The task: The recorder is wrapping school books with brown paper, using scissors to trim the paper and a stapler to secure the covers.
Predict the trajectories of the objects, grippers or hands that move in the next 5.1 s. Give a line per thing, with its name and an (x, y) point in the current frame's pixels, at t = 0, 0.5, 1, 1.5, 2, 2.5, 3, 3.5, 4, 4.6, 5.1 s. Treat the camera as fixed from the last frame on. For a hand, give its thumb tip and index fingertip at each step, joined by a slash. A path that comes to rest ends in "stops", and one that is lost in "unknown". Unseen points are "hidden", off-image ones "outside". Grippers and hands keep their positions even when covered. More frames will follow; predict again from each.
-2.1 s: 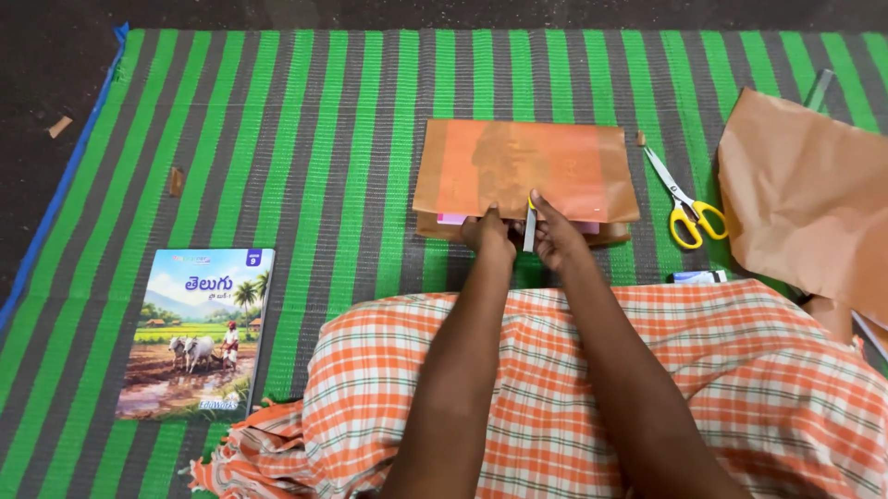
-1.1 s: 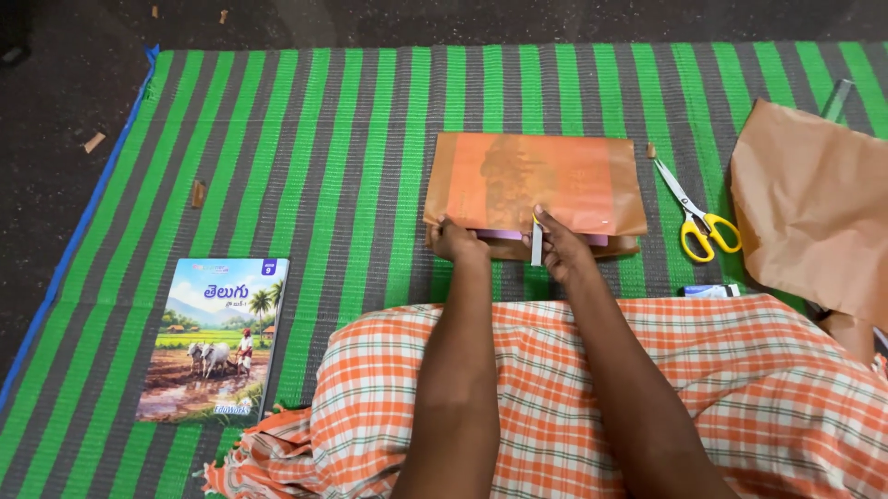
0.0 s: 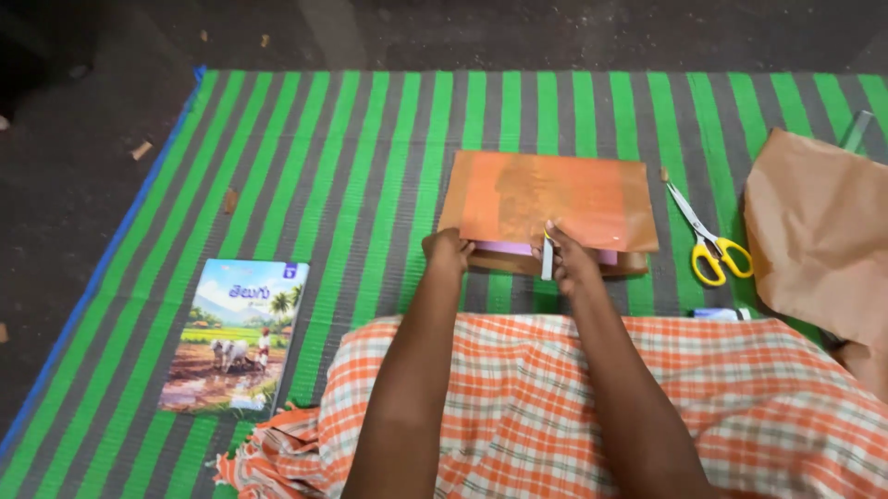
orange book in brown paper cover: (549, 205) (549, 201) (556, 204) (565, 201) (567, 202) (565, 203) (568, 200) (568, 200) (561, 197) stops
small yellow and silver stapler: (548, 255) (547, 254) (562, 248) (500, 255) (486, 249) (491, 245) (501, 242) (502, 240) (495, 239) (499, 242) hidden
left hand: (457, 226)/(455, 224) (461, 223)/(453, 218) (480, 234)/(474, 230) (465, 229)/(456, 222) (454, 225)/(451, 226) (471, 200)/(484, 223) (466, 220)/(461, 224) (448, 210)/(459, 218) (488, 195)/(491, 223) (495, 196)/(493, 217) (496, 196)/(492, 221)
right hand: (549, 223)/(548, 237) (548, 223)/(547, 232) (583, 216)/(575, 235) (518, 223)/(509, 238) (497, 221)/(490, 228) (491, 219)/(489, 226) (494, 216)/(490, 225) (495, 215)/(492, 224) (496, 212)/(490, 224) stops

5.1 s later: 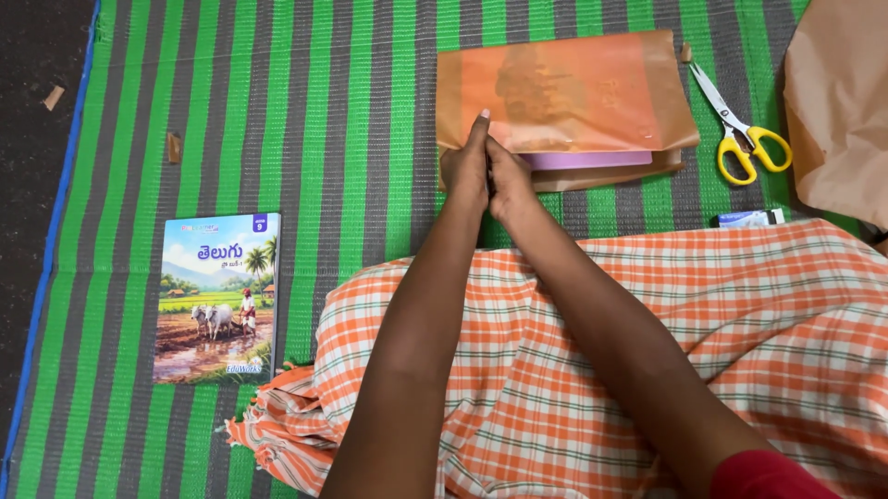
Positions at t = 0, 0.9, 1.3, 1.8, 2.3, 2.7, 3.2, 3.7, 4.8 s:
orange book in brown paper cover: (562, 101) (565, 101) (568, 96) (541, 88) (547, 82) (548, 88) (541, 107) (545, 107) (553, 68)
small yellow and silver stapler: hidden hidden (492, 197) (671, 153) (689, 180) stops
left hand: (485, 113)/(484, 143) (485, 115)/(487, 140) (405, 101)/(401, 131) (488, 138)/(477, 111) (477, 159)/(440, 105) (477, 129)/(433, 117) (502, 74)/(506, 43) (542, 45)/(533, 31) (548, 26)/outside
right hand: (485, 133)/(478, 141) (485, 137)/(478, 142) (498, 151)/(485, 167) (649, 133)/(668, 133) (657, 106)/(684, 68) (600, 151)/(591, 129) (573, 176)/(563, 173) (548, 175)/(553, 178) (563, 130)/(555, 129)

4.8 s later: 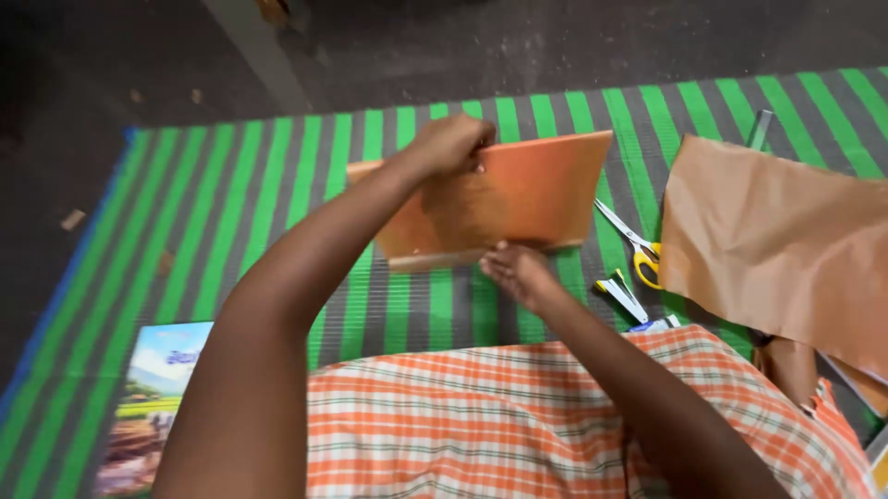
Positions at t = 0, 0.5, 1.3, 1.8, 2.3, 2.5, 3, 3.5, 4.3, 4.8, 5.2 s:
orange book in brown paper cover: (486, 198) (452, 266) (464, 255) (466, 259) (444, 269) (442, 264) (441, 268) (442, 265) (451, 269) (457, 270) (441, 256)
left hand: (481, 168)/(482, 146) (467, 321)/(478, 312) (477, 307)/(505, 283) (477, 305)/(499, 282) (503, 287)/(512, 268) (472, 266)/(472, 209) (382, 282)/(368, 267) (379, 235)/(377, 231) (444, 247)/(449, 236) (446, 215)/(446, 205) (387, 202)/(384, 197)
right hand: (500, 246)/(495, 245) (567, 216)/(565, 234) (501, 215)/(507, 196) (494, 218)/(500, 204) (479, 229)/(492, 218) (489, 221)/(497, 214) (496, 292)/(492, 281) (515, 231)/(525, 238) (511, 233)/(516, 238) (502, 225)/(502, 210) (502, 211)/(511, 199)

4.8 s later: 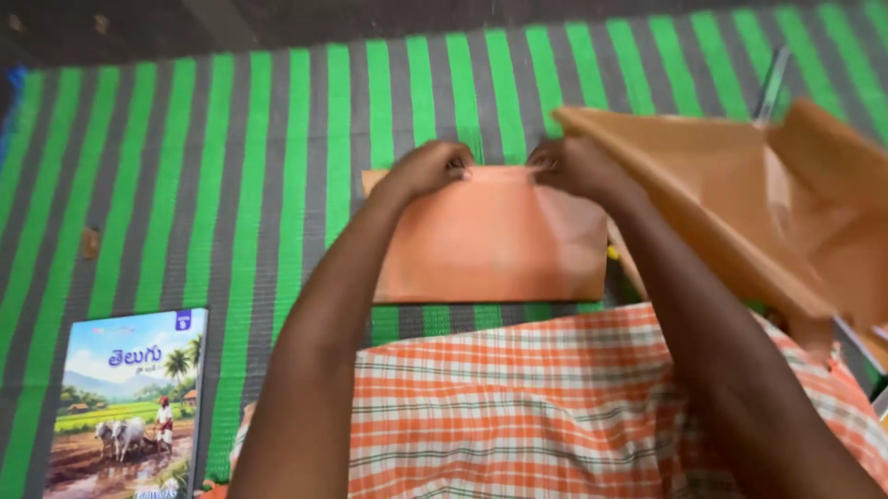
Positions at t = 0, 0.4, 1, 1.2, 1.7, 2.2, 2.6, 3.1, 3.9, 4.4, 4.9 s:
orange book in brown paper cover: (488, 236) (469, 223) (469, 228) (468, 224) (463, 231) (468, 232) (469, 227) (371, 192) (383, 195) (414, 187) (418, 176)
small yellow and silver stapler: (621, 250) (621, 250) (621, 250) (621, 250) (621, 250) (621, 250) (621, 250) (621, 250) (632, 253) (565, 250) (561, 228)
left hand: (469, 176)/(468, 166) (401, 166)/(395, 161) (389, 170)/(362, 161) (391, 170)/(359, 126) (465, 200)/(441, 166) (441, 206)/(431, 173) (481, 302)/(497, 251) (426, 237)/(389, 207) (403, 237)/(418, 212) (426, 232)/(432, 210) (470, 205)/(476, 216)
right hand: (534, 183)/(532, 167) (533, 168)/(538, 154) (529, 171)/(547, 163) (527, 171)/(557, 160) (473, 196)/(478, 167) (495, 185)/(501, 174) (510, 189)/(515, 179) (448, 273)/(459, 266) (601, 251)/(616, 221) (540, 250)/(542, 222) (545, 229)/(553, 210)

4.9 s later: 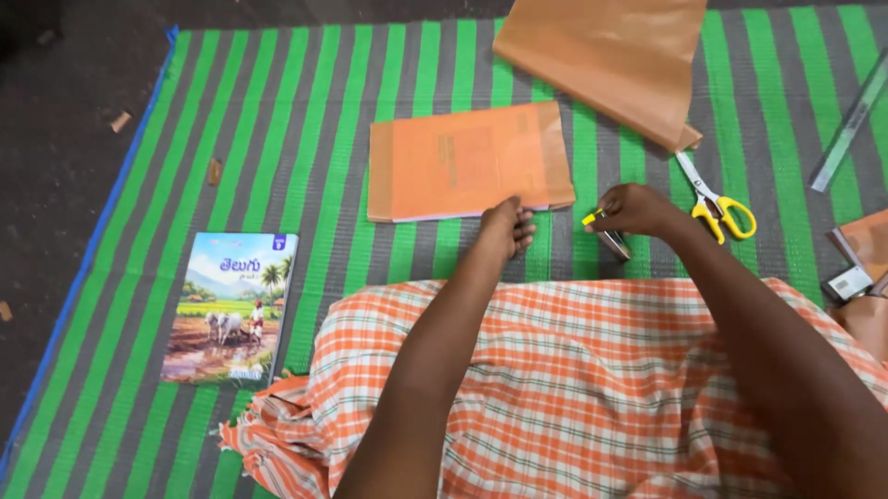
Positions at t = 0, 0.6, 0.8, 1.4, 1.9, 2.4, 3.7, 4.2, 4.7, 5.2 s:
orange book in brown paper cover: (469, 162) (474, 163) (472, 161) (470, 159) (487, 157) (489, 154) (509, 164) (515, 162) (528, 165) (530, 173)
small yellow and silver stapler: (606, 233) (609, 229) (601, 223) (578, 202) (569, 197) (570, 194) (518, 218) (523, 220) (468, 220) (470, 229)
left hand: (517, 198)/(522, 210) (515, 193)/(523, 207) (508, 183)/(520, 190) (482, 132)/(512, 132) (535, 173)/(528, 174) (539, 176)/(530, 179) (446, 198)/(444, 197) (438, 197)/(435, 197) (448, 194)/(442, 190) (449, 206)/(439, 198)
right hand: (591, 232)/(603, 214) (593, 229)/(608, 213) (592, 219)/(593, 204) (574, 172)/(564, 194) (586, 162)/(573, 181) (581, 163)/(574, 178) (524, 184)/(520, 201) (525, 186)/(523, 198) (473, 186)/(467, 198) (479, 197)/(470, 212)

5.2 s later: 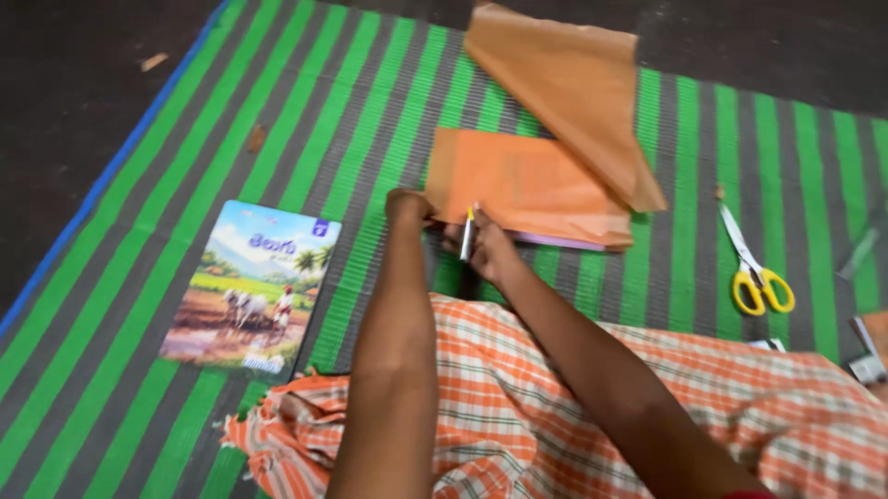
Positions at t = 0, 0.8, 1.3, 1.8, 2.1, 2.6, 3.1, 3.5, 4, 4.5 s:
orange book in brown paper cover: (527, 189) (514, 187) (491, 188) (491, 188) (491, 188) (491, 188) (491, 188) (489, 177) (487, 161) (501, 159)
small yellow and silver stapler: (468, 233) (557, 265) stops
loose brown paper sheet: (569, 94) (570, 80) (738, 202) (769, 231) (764, 244) (773, 244) (746, 206) stops
yellow-handled scissors: (752, 270) (752, 270) (752, 270) (769, 244) (703, 238) (654, 223) stops
covered book with round picture: outside outside outside outside outside outside outside (845, 261) stops
left hand: (437, 208)/(427, 199) (504, 231)/(509, 199) (685, 292)/(703, 254) (689, 294)/(689, 262) (667, 285)/(648, 258) (679, 315)/(703, 290) (652, 280)/(680, 248) (467, 201)/(448, 179) (397, 200)/(388, 208) (452, 175)/(440, 183)
right hand: (476, 204)/(463, 217) (653, 181)/(672, 174) outside (825, 340)/outside (862, 382)/outside outside (787, 317)/(798, 291) (617, 235)/(617, 220) (573, 208)/(588, 210) (559, 218)/(568, 218)

